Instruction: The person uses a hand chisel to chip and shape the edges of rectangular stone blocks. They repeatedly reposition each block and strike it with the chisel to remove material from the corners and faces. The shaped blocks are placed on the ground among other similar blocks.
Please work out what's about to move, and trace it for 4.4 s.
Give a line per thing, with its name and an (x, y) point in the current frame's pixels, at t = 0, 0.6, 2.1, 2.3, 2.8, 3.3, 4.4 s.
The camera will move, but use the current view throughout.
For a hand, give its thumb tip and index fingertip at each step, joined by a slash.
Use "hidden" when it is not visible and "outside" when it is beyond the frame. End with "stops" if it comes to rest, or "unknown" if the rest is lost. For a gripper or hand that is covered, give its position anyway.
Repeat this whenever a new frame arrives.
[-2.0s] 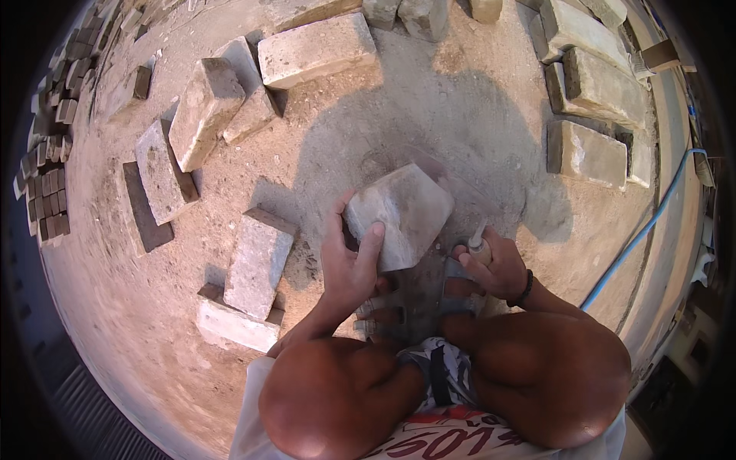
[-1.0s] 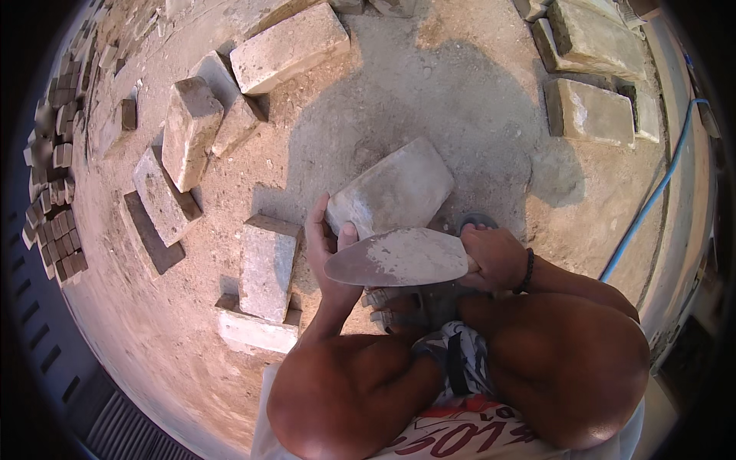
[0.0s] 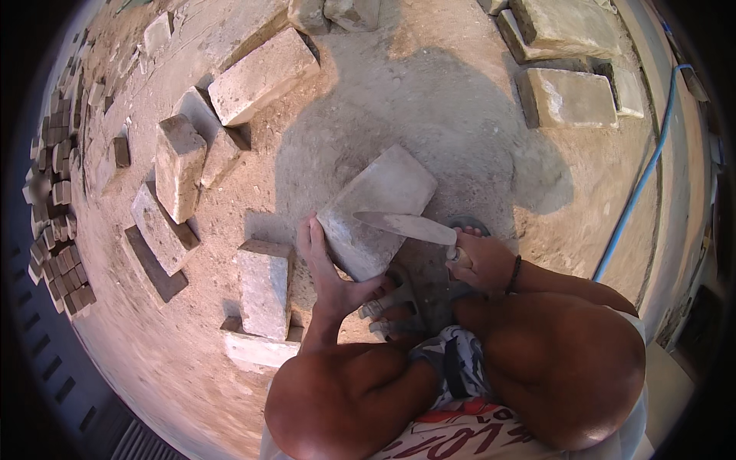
metal trowel with wooden handle: (416, 229) (391, 221) (421, 137) (415, 145) (409, 111) (364, 197) (430, 142)
pale grey stone block: (377, 209) (371, 218) (348, 216) (345, 207) (337, 190) (344, 180) (369, 204)
left hand: (386, 271)/(313, 220) (375, 280)/(300, 240) (334, 274)/(300, 245) (318, 265)/(302, 244) (336, 250)/(296, 221) (356, 236)/(300, 214) (391, 257)/(331, 222)
right hand: (451, 264)/(460, 243) (443, 249)/(452, 232) (449, 210)/(448, 201) (456, 204)/(460, 187) (448, 173)/(456, 155) (422, 221)/(422, 195) (470, 203)/(478, 184)

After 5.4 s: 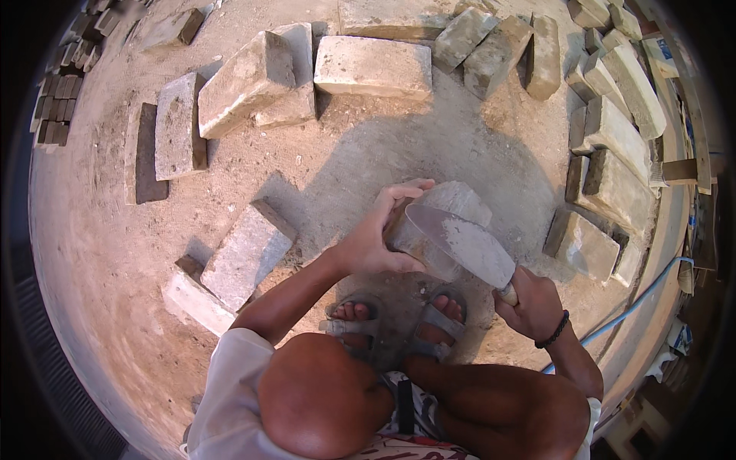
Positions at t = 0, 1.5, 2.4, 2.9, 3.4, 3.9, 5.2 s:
metal trowel with wooden handle: (471, 250) (438, 125) (430, 129) (460, 176) (359, 236) (379, 198) (341, 262)
pale grey stone block: (437, 224) (389, 170) (382, 177) (388, 207) (345, 229) (317, 239) (312, 227)
left hand: (419, 274)/(420, 196) (382, 181)/(377, 123) (376, 195)/(364, 137) (369, 237)/(372, 165) (318, 270)/(300, 212) (289, 286)/(259, 234) (287, 267)/(258, 208)
right hand: (494, 300)/(507, 282) (489, 184)/(490, 163) (479, 200)/(482, 172) (440, 276)/(448, 251) (385, 301)/(392, 281) (397, 262)/(405, 248) (400, 291)/(408, 274)

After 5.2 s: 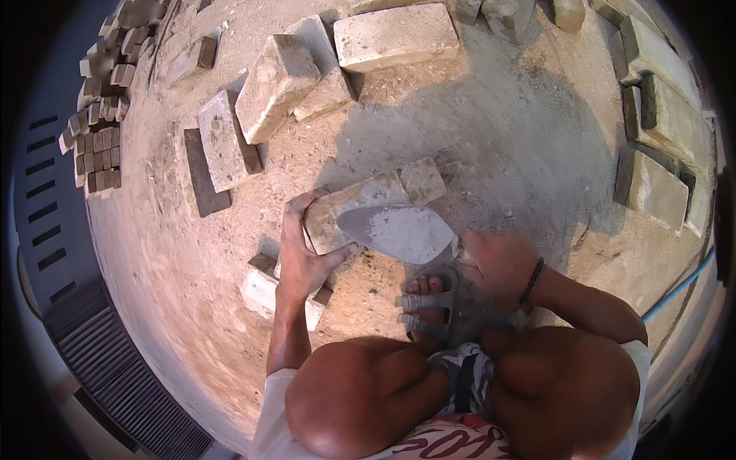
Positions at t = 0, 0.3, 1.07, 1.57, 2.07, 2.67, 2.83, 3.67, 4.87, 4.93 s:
metal trowel with wooden handle: (408, 232) (431, 212) (437, 174) (459, 186) (494, 150) (392, 210) (419, 154) (421, 162) (530, 146) (527, 193)
pale grey stone block: (370, 201) (368, 205) (392, 184) (401, 180) (383, 187) (344, 204) (345, 205) (362, 205) (366, 197) (377, 190)
left hand: (352, 245)/(312, 193) (345, 246)/(337, 198) (358, 223)/(372, 164) (375, 221)/(360, 162) (353, 231)/(334, 169) (337, 244)/(297, 196) (337, 249)/(297, 200) (351, 244)/(312, 201) (326, 190)/(347, 168) (327, 180)/(356, 162)
right hand: (471, 256)/(478, 237) (490, 248)/(498, 231) (503, 213)/(503, 194) (496, 243)/(501, 223) (503, 238)/(505, 218) (440, 261)/(437, 237) (449, 235)/(445, 209) (446, 255)/(440, 238) (507, 218)/(510, 205) (502, 236)/(502, 220)

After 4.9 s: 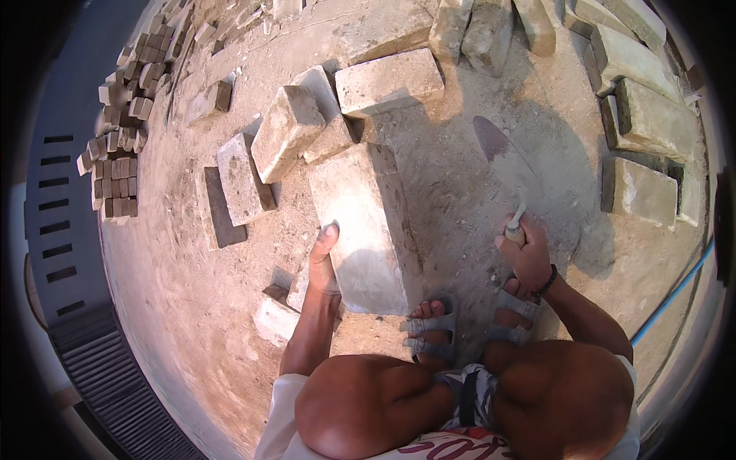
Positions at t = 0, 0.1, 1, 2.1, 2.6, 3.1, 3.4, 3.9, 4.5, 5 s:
metal trowel with wooden handle: (512, 172) (513, 217) (545, 165) (655, 239) (587, 193) (468, 157) (397, 198) (367, 215) (379, 196) (367, 207)
pale grey stone block: (366, 230) (375, 224) (459, 234) (653, 185) stops
brown-stained stone block: (286, 132) (286, 132) (286, 132) (286, 132) (289, 137) (324, 201) (326, 206) (354, 215) (349, 230) (355, 229)
left hand: (332, 226)/(351, 208) (333, 218)/(359, 202) (450, 223)/(441, 211) (465, 121)/(461, 70) (313, 137)/(311, 77) (297, 181)/(270, 176) (317, 218)/(268, 197) (361, 244)/(303, 225) (362, 258)/(303, 250) (371, 259)/(309, 251)
right hand: (497, 241)/(499, 230) (493, 258)/(492, 244) (564, 218)/(571, 209) (616, 275)/(620, 272) (571, 246)/(576, 239) (480, 224)/(481, 200) (430, 260)/(429, 236) (406, 260)/(410, 242) (410, 241)/(416, 227) (418, 248)/(423, 231)

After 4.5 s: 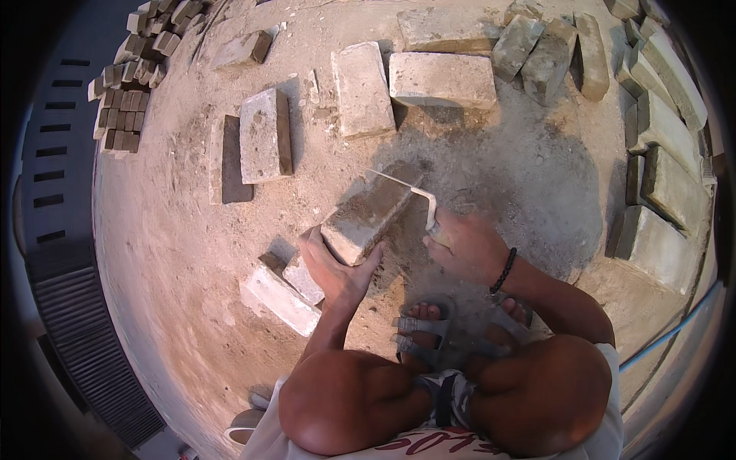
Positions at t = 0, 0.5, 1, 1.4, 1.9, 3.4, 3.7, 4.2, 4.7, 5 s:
metal trowel with wooden handle: (412, 189) (397, 197) (431, 168) (443, 135) (406, 156) (378, 207) (356, 216) (385, 165) (364, 184) (350, 165)
brown-stained stone block: (370, 215) (378, 216) (376, 215) (361, 207) (347, 205) (357, 196) (361, 195) (348, 202) (350, 207) (344, 209)
left hand: (379, 247)/(320, 224) (387, 250)/(327, 227) (378, 261)/(319, 224) (363, 232)/(309, 206) (306, 219)/(303, 207) (308, 203)/(312, 190) (311, 203)/(314, 191) (294, 216)/(302, 204) (301, 222)/(303, 209) (297, 225)/(300, 213)
right hand: (433, 242)/(440, 228) (440, 250)/(447, 234) (460, 222)/(467, 207) (459, 200)/(466, 185) (422, 231)/(426, 216) (415, 245)/(417, 226) (403, 261)/(406, 242) (420, 213)/(422, 199) (407, 234)/(413, 219) (399, 221)/(400, 202)

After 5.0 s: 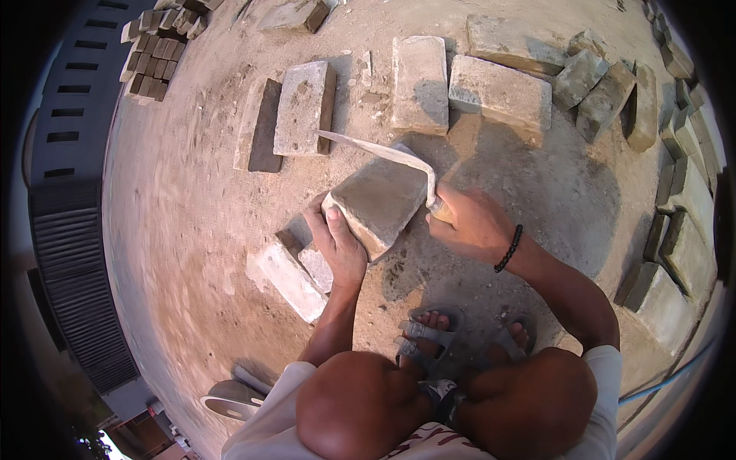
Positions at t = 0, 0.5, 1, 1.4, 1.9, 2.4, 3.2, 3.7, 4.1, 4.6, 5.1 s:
metal trowel with wooden handle: (397, 156) (428, 142) (423, 152) (416, 133) (420, 96) (413, 120) (423, 141) (428, 152) (447, 143) (431, 144) (420, 186)
left hand: (329, 209)/(332, 196) (334, 201)/(336, 191) (332, 203)/(337, 191) (325, 212)/(333, 199) (325, 213)/(330, 200) (321, 215)/(328, 202) (316, 214)/(325, 203) stops
right hand: (436, 226)/(439, 207) (455, 194)/(462, 184) (447, 202)/(450, 189) (438, 204)/(444, 177) (437, 173)/(447, 161) (437, 185)/(447, 176) (443, 197)/(452, 187) (444, 203)/(454, 193) (449, 215)/(455, 202) (447, 226)/(454, 205) (447, 234)/(457, 222)

